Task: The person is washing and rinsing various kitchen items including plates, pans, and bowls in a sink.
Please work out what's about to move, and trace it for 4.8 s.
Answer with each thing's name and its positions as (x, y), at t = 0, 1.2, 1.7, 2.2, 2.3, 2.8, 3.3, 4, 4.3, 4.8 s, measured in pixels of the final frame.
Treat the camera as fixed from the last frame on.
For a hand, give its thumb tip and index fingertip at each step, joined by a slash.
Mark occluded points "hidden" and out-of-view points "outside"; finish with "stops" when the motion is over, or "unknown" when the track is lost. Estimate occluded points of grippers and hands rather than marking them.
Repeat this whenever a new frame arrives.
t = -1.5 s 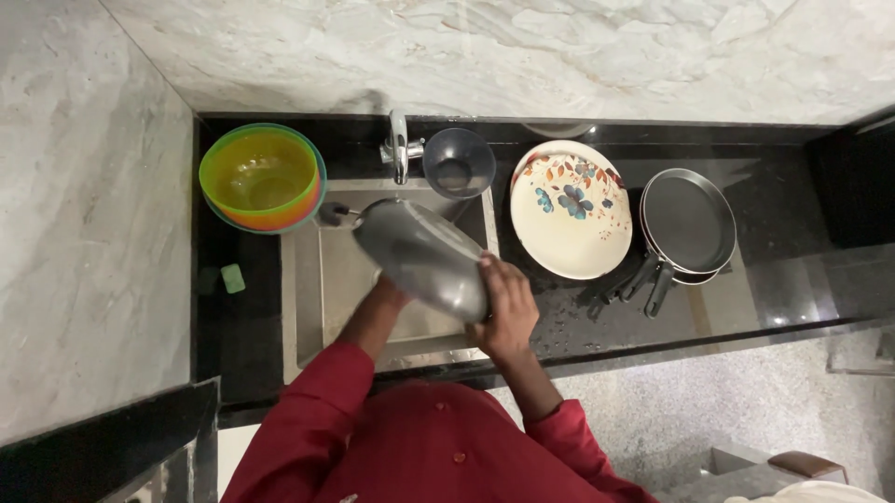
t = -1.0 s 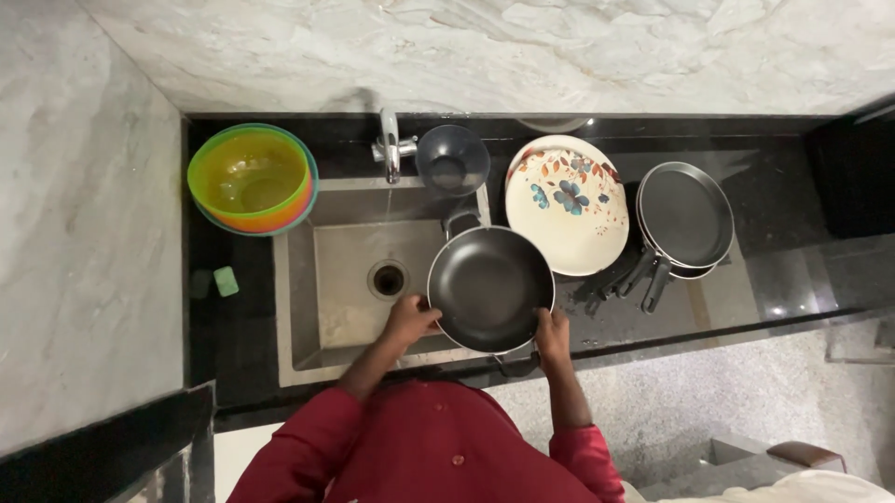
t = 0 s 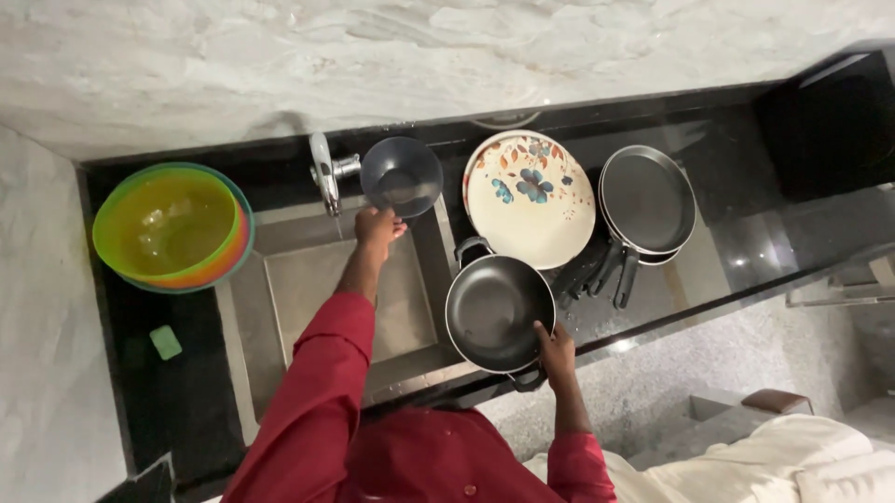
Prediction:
translucent gray plastic bowl: (401, 177) (336, 242) (327, 251) (330, 252) (330, 253) (336, 248) (346, 252) (334, 251) (333, 251) (324, 251)
left hand: (396, 211)/(396, 212) (316, 274)/(313, 272) (311, 280)/(310, 272) (317, 285)/(318, 278) (317, 283)/(320, 278) (324, 279)/(321, 267) (330, 289)/(321, 269) (322, 283)/(322, 269) (319, 282)/(315, 267) (313, 284)/(312, 271)
right hand: (536, 323)/(539, 319) (378, 250)/(370, 231) (352, 204)/(341, 199) (346, 187)/(339, 205) (344, 193)/(337, 207) (349, 225)/(341, 225) (348, 247)/(344, 238) (356, 259)/(335, 247) (363, 217)/(353, 213) (369, 190)/(352, 187)

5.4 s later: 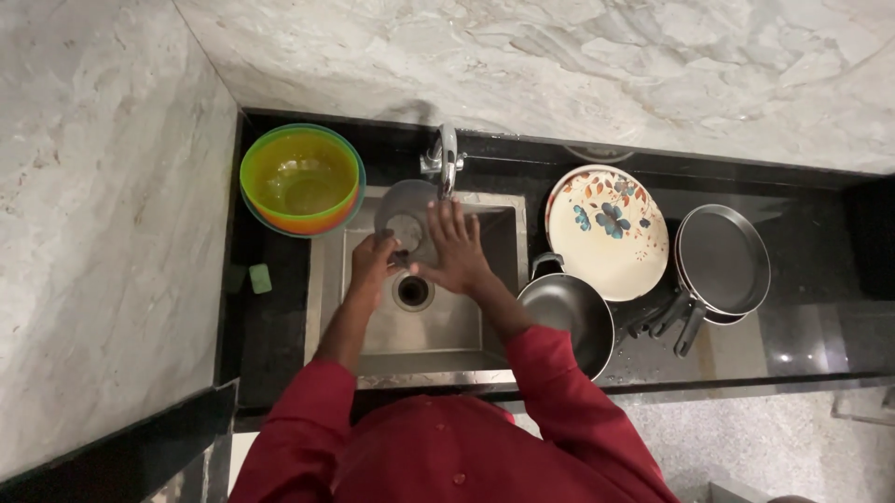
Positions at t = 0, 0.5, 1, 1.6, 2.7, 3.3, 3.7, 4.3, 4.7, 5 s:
translucent gray plastic bowl: (413, 219) (420, 219) (427, 215) (428, 224) (424, 237) (421, 238) (417, 240) (411, 238) (433, 224) (430, 226)
left hand: (393, 241)/(397, 237) (395, 228)/(398, 228) (385, 219)/(386, 231) (400, 243)/(400, 236) (403, 251)/(397, 235) (397, 248)/(395, 239) (394, 249)/(390, 239) (381, 245)/(385, 243) stops
right hand: (407, 273)/(433, 203) (406, 289)/(419, 216) (444, 259)/(440, 254) (440, 275)/(434, 269) (410, 245)/(407, 235) (425, 231)/(423, 220) (416, 249)/(414, 235) (437, 244)/(439, 220) (463, 236)/(463, 215) (464, 234)/(459, 224)

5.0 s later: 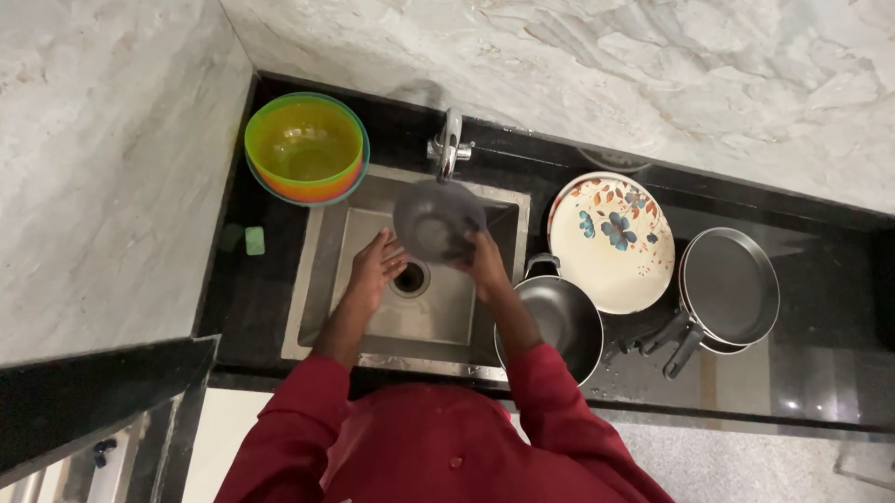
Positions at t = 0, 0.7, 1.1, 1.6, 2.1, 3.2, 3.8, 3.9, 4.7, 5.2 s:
translucent gray plastic bowl: (439, 221) (464, 227) (455, 240) (455, 242) (451, 257) (411, 226) (475, 256) (513, 268) (553, 338) (553, 338)
left hand: (383, 233)/(392, 236) (408, 237)/(419, 242) (419, 237)/(437, 239) (433, 242)/(422, 213) (465, 302)/(446, 248) (388, 232)/(382, 223) (378, 219)/(352, 200) (370, 212)/(339, 186) (340, 186)/(335, 186) (341, 203)/(329, 172)
right hand: (472, 232)/(468, 222) (478, 246)/(509, 213) (458, 271)/(492, 226) (501, 246)/(464, 233) (435, 261)/(427, 246) (482, 178)/(470, 171) (518, 288)/(503, 282) (548, 307)/(537, 299) (556, 362)/(570, 356) (684, 338)/(730, 353)

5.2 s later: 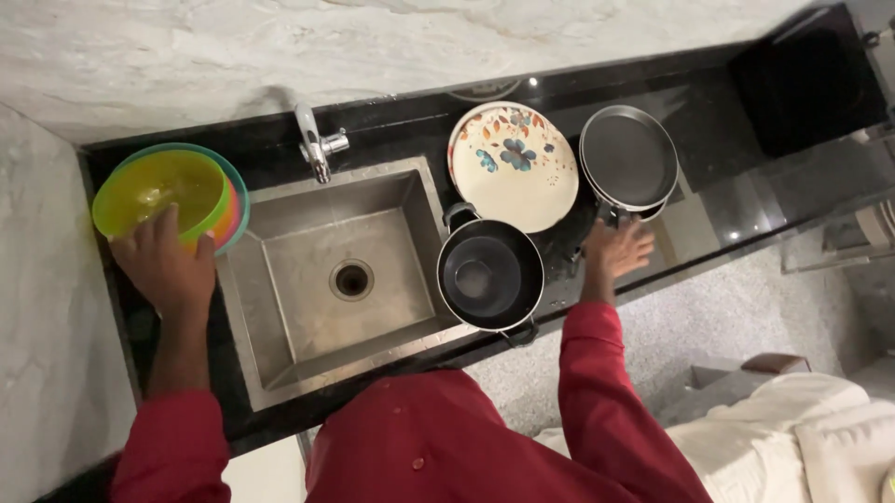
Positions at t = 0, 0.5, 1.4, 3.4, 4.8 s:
flat black frying pan: (629, 158) (644, 139) (356, 210) (323, 212) (362, 230)
lime green plastic bowl: (161, 198) (146, 206) stops
left hand: (208, 239)/(176, 214) (194, 256)/(149, 237) (392, 287)/(387, 299) (346, 299)/(328, 288) (349, 329)/(335, 302)
right hand: (597, 223)/(638, 220) (627, 215)/(630, 230) (410, 315)/(427, 298) unknown

